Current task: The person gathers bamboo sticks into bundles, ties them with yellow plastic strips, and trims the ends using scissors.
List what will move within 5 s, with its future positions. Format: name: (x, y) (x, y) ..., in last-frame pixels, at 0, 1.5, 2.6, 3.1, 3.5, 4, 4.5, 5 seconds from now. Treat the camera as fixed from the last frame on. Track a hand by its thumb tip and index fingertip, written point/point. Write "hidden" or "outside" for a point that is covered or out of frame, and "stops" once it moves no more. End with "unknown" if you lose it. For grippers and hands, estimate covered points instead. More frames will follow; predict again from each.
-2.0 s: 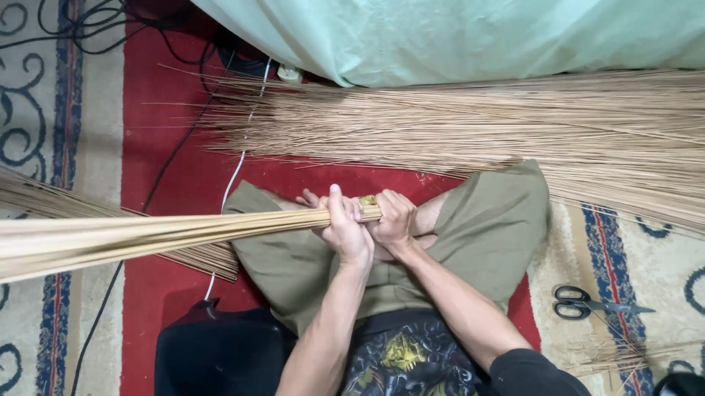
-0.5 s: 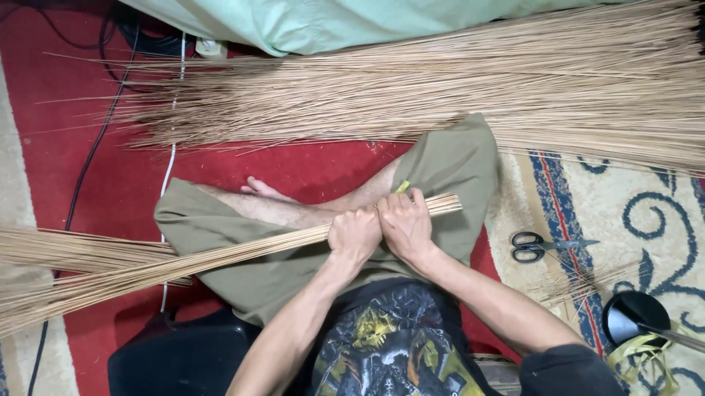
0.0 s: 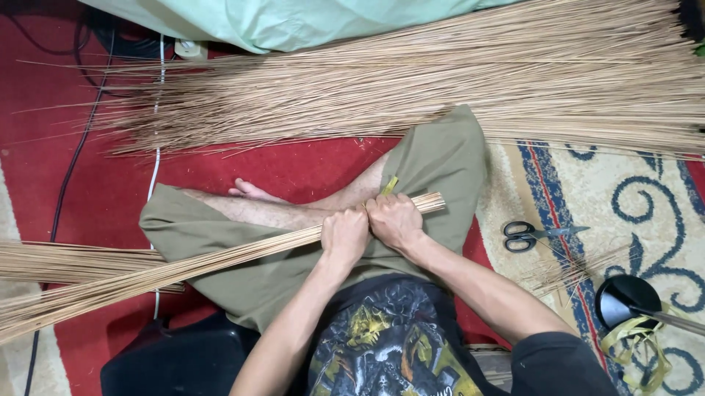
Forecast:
long thin bundle of bamboo sticks: (220, 261) (140, 206) (316, 34) (106, 84) (184, 257) (225, 313) (229, 304) (230, 297)
short yellow plastic strip: (390, 186) hidden hidden hidden (376, 181) (412, 209) (444, 233) (441, 230)
left hand: (359, 218)/(358, 220) (308, 148)/(308, 183) (336, 140)/(330, 166) (338, 160)/(327, 162) (399, 257)/(390, 227) (390, 235)/(381, 234) (384, 231)/(380, 232) (384, 227)/(380, 220)
right hand: (373, 206)/(376, 210) (305, 176)/(313, 176) (311, 141)/(301, 147) (314, 161)/(304, 171) (374, 190)/(386, 192) (383, 224)/(395, 229) (397, 222)/(396, 229) (387, 222)/(390, 222)

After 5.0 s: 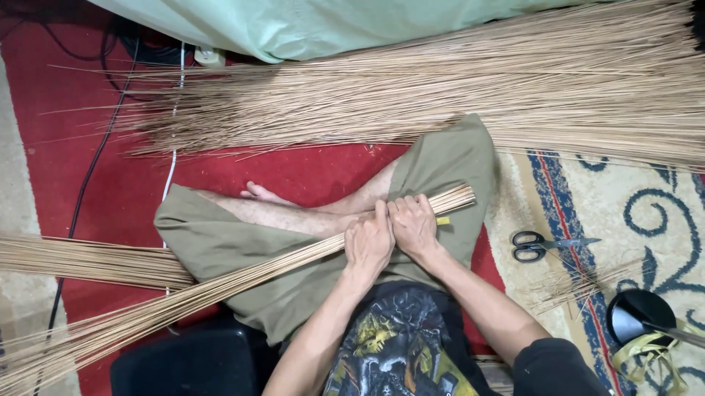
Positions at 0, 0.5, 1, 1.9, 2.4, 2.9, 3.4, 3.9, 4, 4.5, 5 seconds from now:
long thin bundle of bamboo sticks: (237, 282) (237, 277) (239, 278) (259, 275) (258, 270) (260, 267) (259, 265) stops
short yellow plastic strip: (443, 221) (403, 215) (407, 225) (413, 261) (402, 258) (403, 244) (404, 243) (411, 249) (411, 250) (415, 254) (417, 266)
left hand: (386, 217)/(383, 211) (386, 212)/(380, 203) (390, 223)/(387, 215) (393, 262)/(394, 253) (387, 237)/(386, 229) (381, 225)/(383, 213) (379, 218)/(379, 204) (400, 227)/(398, 226) (403, 231)/(401, 230) (405, 229)/(404, 224) (409, 232)/(411, 225)
right hand: (390, 212)/(393, 213) (414, 234)/(401, 211) (414, 214)/(406, 214) (416, 246)/(415, 244) (405, 258)/(404, 256) (411, 272)/(407, 275) (425, 268)/(422, 280) (416, 270)/(415, 286) (419, 274)/(416, 289) (426, 277)/(430, 285) (412, 282)/(417, 292)

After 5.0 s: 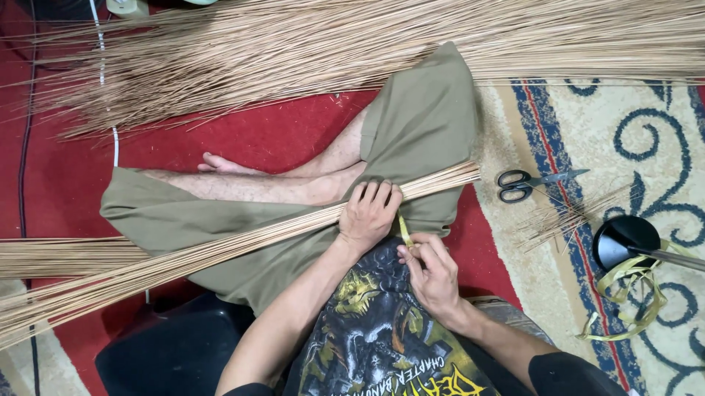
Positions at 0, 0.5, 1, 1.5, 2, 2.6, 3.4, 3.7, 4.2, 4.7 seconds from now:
long thin bundle of bamboo sticks: (237, 243) (237, 244) (235, 245) (234, 251) (235, 251) (238, 256) (240, 254) stops
short yellow plastic strip: (404, 229) (404, 202) (402, 197) (404, 197) (408, 195) (412, 205) (406, 186) stops
left hand: (392, 194)/(395, 185) (399, 196)/(398, 195) (391, 205)/(405, 197) (395, 200)/(401, 193) (400, 202)/(403, 196) (403, 199)/(408, 196) (402, 197)/(406, 193) (399, 194)/(405, 193) (401, 190)/(403, 190) (400, 192)/(401, 185)
right hand: (400, 246)/(406, 255) (410, 231)/(422, 231) (410, 195)/(406, 185) (410, 173)/(406, 165) (404, 168)/(402, 161) (391, 172)/(390, 165) (410, 194)/(409, 190) (407, 191)/(409, 189) (413, 189)/(418, 190) (406, 189)/(413, 190)

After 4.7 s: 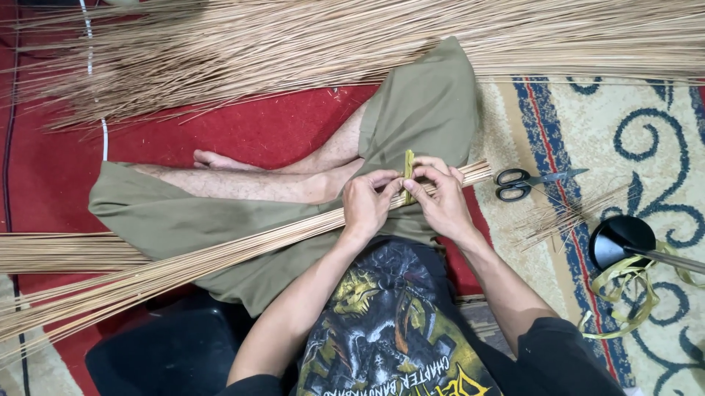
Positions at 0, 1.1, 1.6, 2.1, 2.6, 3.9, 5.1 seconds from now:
long thin bundle of bamboo sticks: (240, 250) (243, 247) (245, 242) (235, 250) (237, 242) (231, 221) (232, 223)
short yellow plastic strip: (409, 176) (406, 172) (407, 171) (405, 170) (405, 170) (397, 155) (392, 145)
left hand: (398, 184)/(399, 177) (383, 166)/(392, 174) (342, 143)/(353, 146) (307, 113)/(307, 106) (337, 132)/(323, 105) (383, 170)/(390, 164) (386, 167)/(389, 163)
right hand: (404, 181)/(411, 182) (404, 179)/(407, 179) (404, 178)/(409, 178) (402, 175)/(408, 175) (400, 175)/(407, 175) (388, 167)/(396, 167) (391, 153)/(405, 140)

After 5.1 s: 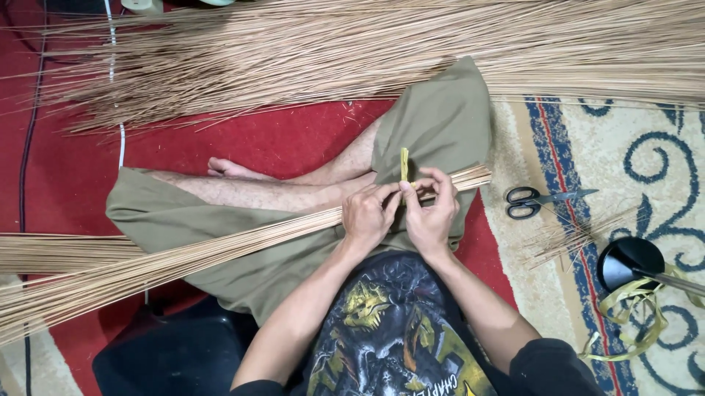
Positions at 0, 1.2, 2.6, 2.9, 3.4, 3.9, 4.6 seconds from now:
short yellow plastic strip: (404, 174) (404, 174) (425, 180) (413, 185) (392, 194) (398, 189) (403, 193)
left hand: (397, 194)/(400, 190) (400, 193)/(408, 174) (398, 194)/(406, 187) (400, 195)/(395, 198) (395, 206)/(390, 197) (399, 196)/(401, 193) (402, 198)/(398, 194)
right hand: (402, 181)/(417, 170) (406, 201)/(408, 193) (403, 191)/(406, 191) (402, 190)/(405, 190) (401, 190)/(404, 190) (406, 187)/(408, 187) (407, 186)/(410, 186)

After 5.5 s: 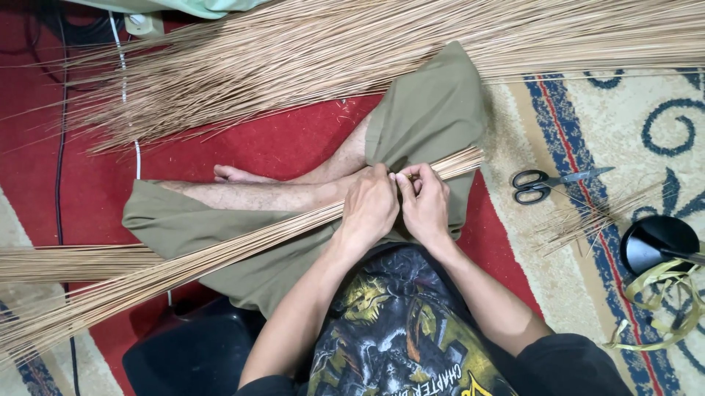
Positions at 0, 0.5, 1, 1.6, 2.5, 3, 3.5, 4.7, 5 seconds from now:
short yellow plastic strip: (395, 186) (395, 186) (395, 188) (392, 178) (401, 165) (408, 167) (415, 171) (411, 184) (406, 183)
left hand: (390, 179)/(387, 182) (392, 182)/(386, 186) (389, 173)/(385, 180) (386, 181)/(367, 181) (396, 168)/(396, 165) (402, 170)/(404, 166) (404, 176)/(404, 176) (403, 192)/(404, 191) (397, 187)/(399, 181)
right hand: (397, 176)/(400, 175) (400, 176)/(403, 175) (405, 190)/(410, 192) (401, 188)/(408, 191) (404, 188)/(406, 196) (402, 192)/(408, 193) (407, 190)/(409, 184) (416, 180)/(413, 185) (422, 180)/(413, 157)

